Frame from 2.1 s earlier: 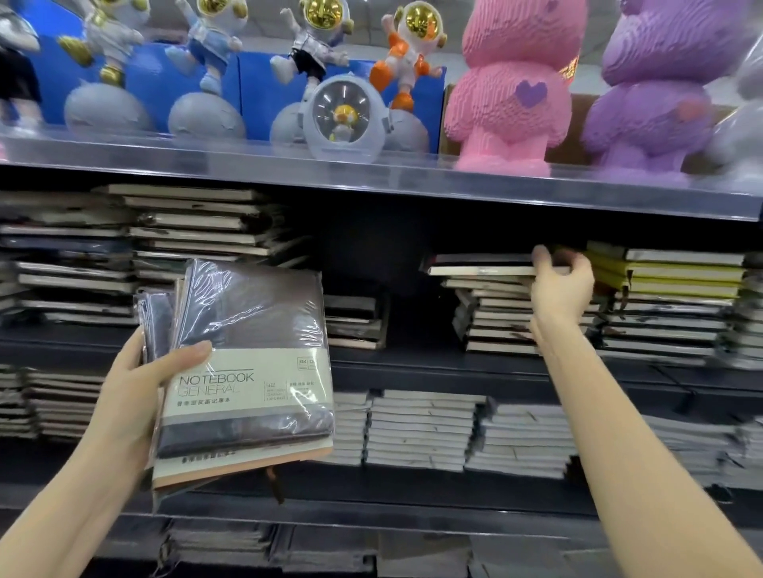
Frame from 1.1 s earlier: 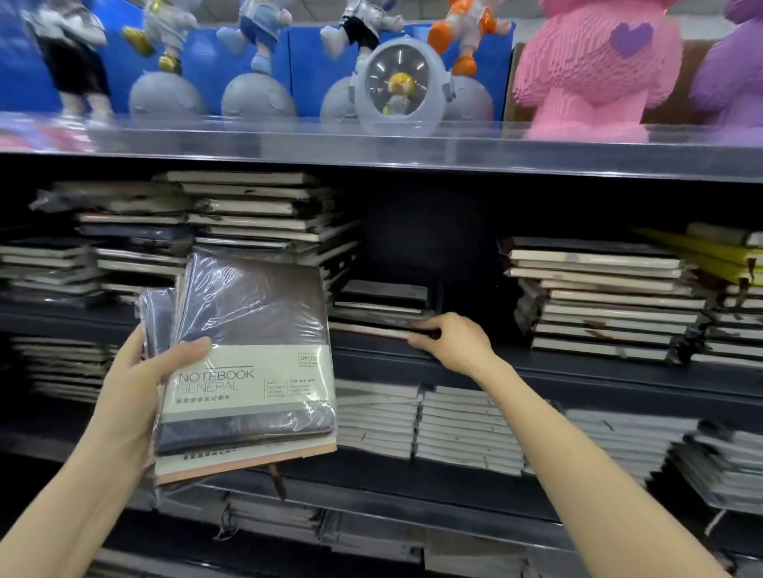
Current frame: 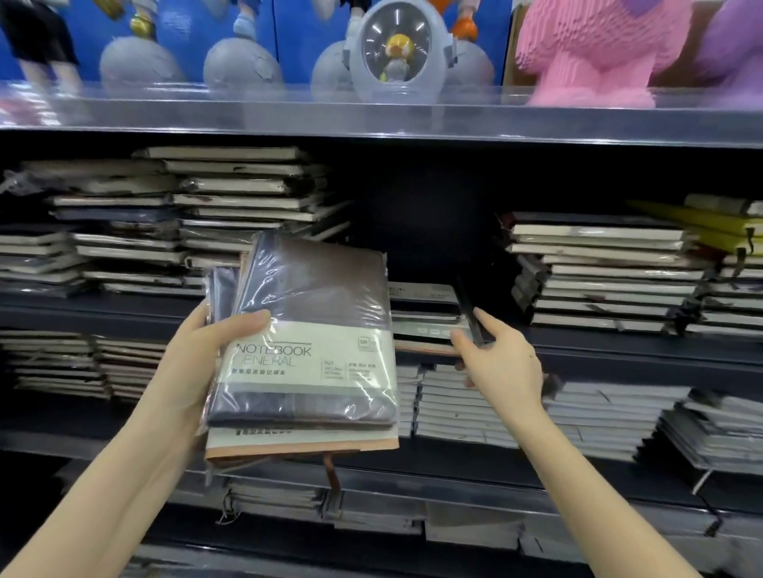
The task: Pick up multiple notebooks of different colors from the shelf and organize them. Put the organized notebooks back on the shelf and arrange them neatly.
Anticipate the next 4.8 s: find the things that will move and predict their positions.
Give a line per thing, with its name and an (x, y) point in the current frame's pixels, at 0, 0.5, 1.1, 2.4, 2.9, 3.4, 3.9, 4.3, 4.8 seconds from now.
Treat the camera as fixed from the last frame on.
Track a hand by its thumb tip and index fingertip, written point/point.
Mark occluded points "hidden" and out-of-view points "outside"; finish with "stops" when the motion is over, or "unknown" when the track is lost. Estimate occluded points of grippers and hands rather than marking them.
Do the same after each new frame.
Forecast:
bundle of small wrapped notebooks: (305, 342) (418, 291) (431, 276) (433, 272) (434, 276) (456, 281) stops
black and pink B5 notebook bundle: (429, 331) (443, 350) (427, 344) (467, 369) (503, 400) (629, 448) (639, 300) (596, 239) (583, 227)
left hand: (273, 323)/(268, 305) (386, 247)/(389, 263) (438, 330)/(439, 271) (443, 307)/(446, 246) (445, 322)/(449, 248) (494, 305)/(462, 238) (696, 288)/(639, 222) (581, 241)/(563, 218) (528, 239)/(512, 221)
right hand: (455, 325)/(475, 303) (520, 315)/(524, 291) (456, 323)/(471, 268) (526, 380)/(540, 353) (564, 399)/(543, 384) outside outside (743, 206)/(715, 208) (680, 232)/(687, 223)

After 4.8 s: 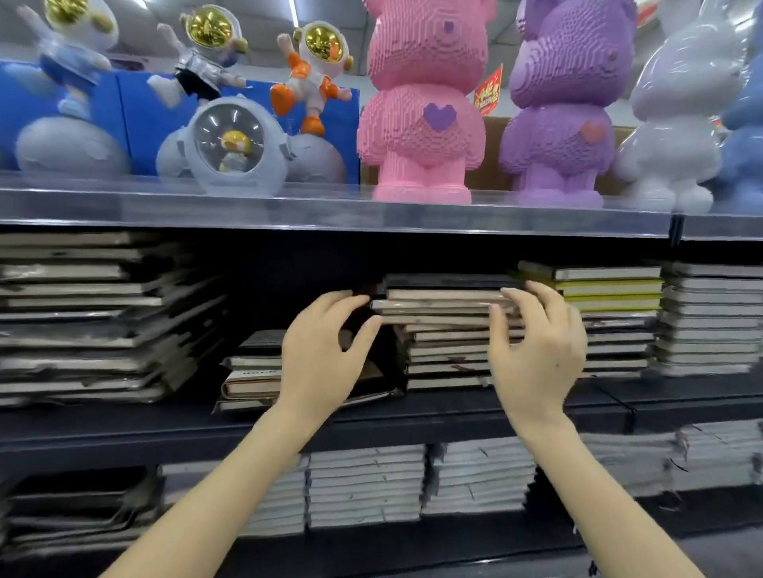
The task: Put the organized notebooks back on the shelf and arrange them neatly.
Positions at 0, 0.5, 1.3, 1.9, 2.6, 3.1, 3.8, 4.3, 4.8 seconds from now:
bundle of small wrapped notebooks: (262, 364) (285, 364) (281, 350) stops
black and pink B5 notebook bundle: (447, 290) (464, 287) stops
black B5 notebook with red-edged label: (78, 240) (78, 240) (78, 240) (7, 238) outside outside outside outside outside
dark brown General notebook with pale band: hidden hidden hidden (53, 254) (53, 254) (53, 254) (53, 254) (45, 253) (31, 269)
left hand: (374, 317)/(365, 298) (282, 383)/(223, 338) (267, 385)/(231, 330) (2, 301)/outside outside outside outside outside outside
right hand: (498, 303)/(505, 294) (320, 381)/(374, 346) (299, 381)/(331, 334) (109, 238)/(156, 243) (77, 253)/(83, 251) (101, 302)/(84, 287) (96, 366)/(108, 369) (118, 234)/(116, 276) (102, 272)/(103, 292)

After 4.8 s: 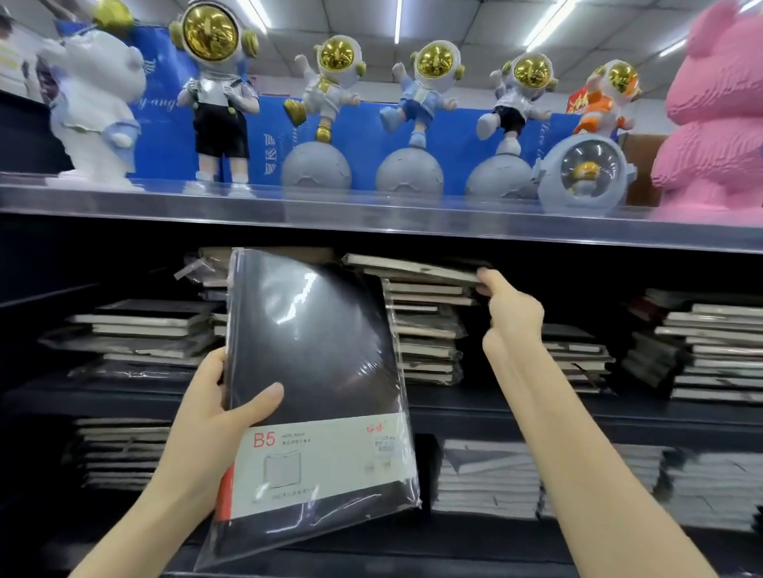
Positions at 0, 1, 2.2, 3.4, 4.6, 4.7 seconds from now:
black B5 notebook with red-edged label: (316, 393) (364, 426) (614, 446) (588, 406) (313, 365) (311, 363)
dark brown General notebook with pale band: (415, 269) (541, 362) outside (729, 295) stops
left hand: (281, 388)/(270, 351) (326, 420)/(318, 384) (571, 415)/(553, 389) (550, 393)/(539, 354) (280, 363)/(267, 328) (280, 365)/(266, 329)
right hand: (475, 275)/(477, 291) (607, 380)/(589, 368) outside (746, 335)/(737, 342) (448, 271)/(456, 266) (451, 273)/(458, 267)

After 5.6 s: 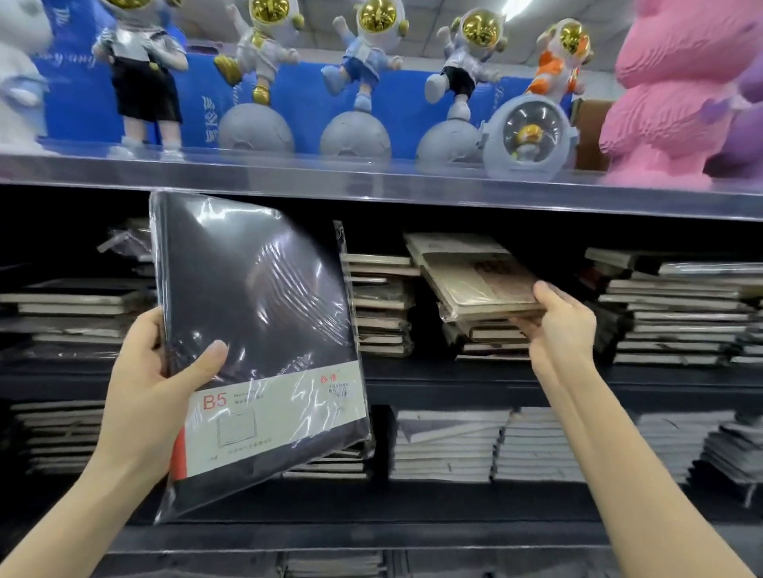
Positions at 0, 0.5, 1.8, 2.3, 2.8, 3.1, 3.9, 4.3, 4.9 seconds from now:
black B5 notebook with red-edged label: (260, 346) (306, 336) (316, 344) (327, 346) (334, 339) (328, 336) (300, 329) (243, 338) (235, 336)
small tan-brown notebook with cream band: (475, 277) (502, 290) (501, 303) (501, 305) (493, 335) (524, 302) (501, 290) (515, 299) (515, 299)
brown General notebook with pale band: (379, 259) (379, 259) (379, 259) (379, 259) (379, 259) (379, 259) (379, 259) (360, 254) (351, 256)
left hand: (225, 345)/(210, 307) (275, 331)/(264, 297) (284, 336)/(273, 301) (295, 337)/(285, 306) (305, 331)/(290, 299) (298, 328)/(285, 300) (267, 323)/(254, 292) (209, 330)/(197, 297) (198, 327)/(182, 299)
right hand: (535, 287)/(535, 283) (544, 285)/(549, 286) (524, 310)/(555, 303) (548, 315)/(554, 316) (527, 319)/(540, 329) (577, 293)/(590, 307) (485, 291)/(500, 291) (390, 235)/(404, 239) (380, 243)/(405, 258)

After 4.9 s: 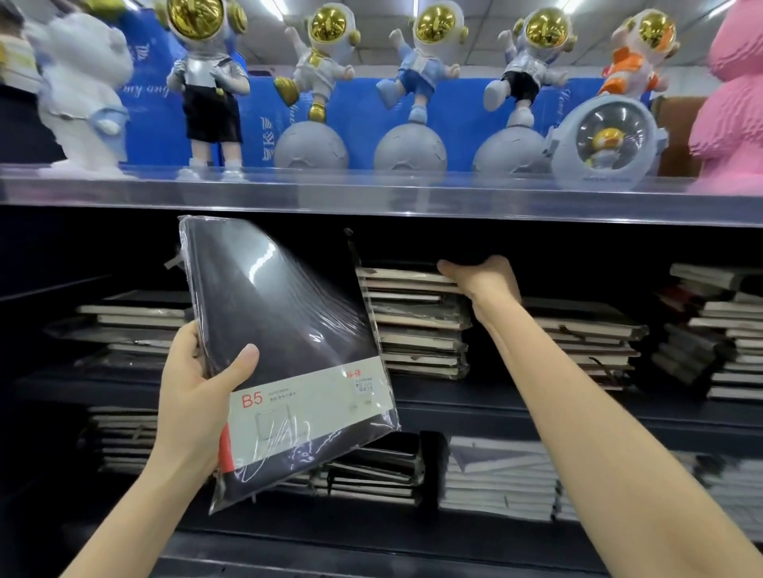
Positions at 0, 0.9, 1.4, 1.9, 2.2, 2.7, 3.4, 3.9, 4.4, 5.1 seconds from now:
black B5 notebook with red-edged label: (290, 355) (291, 371) (300, 410) (282, 424) (232, 439) (183, 401) (198, 407) (205, 443) (173, 441) (7, 442)
brown General notebook with pale band: (408, 274) (466, 312) (549, 393) (423, 475) (344, 513) (285, 456) (312, 456) (250, 540) outside (18, 547)
red B5 notebook with pale label: (411, 286) (411, 286) (411, 286) (411, 286) (411, 286) (406, 281) (432, 333) (343, 463) (320, 481) (183, 475)
left hand: (255, 346)/(242, 317) (232, 371)/(227, 345) (257, 424)/(250, 393) (355, 466)/(333, 446) (291, 507)/(270, 467) (223, 453)/(195, 418) (232, 439)/(219, 423) (231, 462)/(237, 463) (255, 509)/(216, 486) (34, 512)/(36, 476)
right hand: (434, 258)/(460, 274) (505, 322)/(502, 321) (620, 412)/(595, 389) (500, 494)/(488, 466) (443, 462)/(456, 466) (460, 263)/(471, 286) (490, 357)/(481, 344) (419, 480)/(409, 456) (393, 516)/(378, 508) (218, 471)/(242, 417)

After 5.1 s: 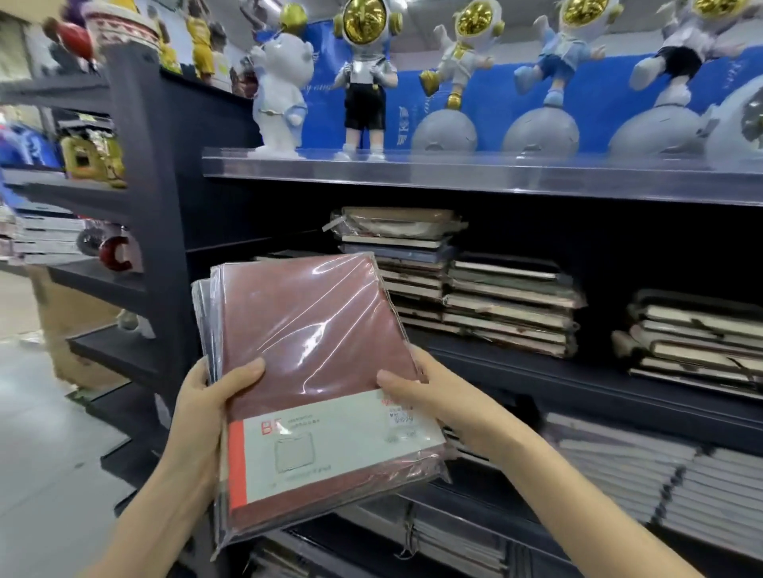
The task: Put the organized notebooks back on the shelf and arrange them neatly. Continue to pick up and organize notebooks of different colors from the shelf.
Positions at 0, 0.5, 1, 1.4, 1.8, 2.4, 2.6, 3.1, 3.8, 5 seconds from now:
black B5 notebook with red-edged label: (210, 346) (289, 393) (292, 323) (320, 307) (331, 300) (283, 280) stops
brown General notebook with pale band: (222, 411) (294, 386) (295, 316) (323, 299) (335, 286) (284, 266) stops
red B5 notebook with pale label: (324, 387) (272, 296) (296, 264) (313, 261) (324, 258) (288, 251) stops
small dark blue General notebook: (507, 265) (507, 265) (507, 265) (507, 265) (507, 265) (507, 265) (507, 265) (508, 263) (542, 289) (683, 282)
dark green notebook with white band: hidden hidden hidden hidden hidden (484, 274) (484, 274) (484, 274) (484, 274) (509, 286)
left hand: (267, 369)/(261, 353) (207, 266)/(219, 272) (241, 219)/(251, 212) (256, 271)/(272, 260) (269, 254)/(279, 247) (339, 269)/(341, 253) (406, 280)/(411, 264) (483, 290)/(488, 259) (500, 323)/(507, 300) (506, 316)/(523, 302)
right hand: (371, 372)/(380, 345) (278, 293)/(276, 301) (287, 257)/(306, 271) (293, 258)/(290, 262) (304, 256)/(301, 261) (451, 284)/(462, 282) (531, 279)/(547, 286) (522, 280)/(537, 262) (579, 301)/(580, 278) (548, 294)/(552, 296)

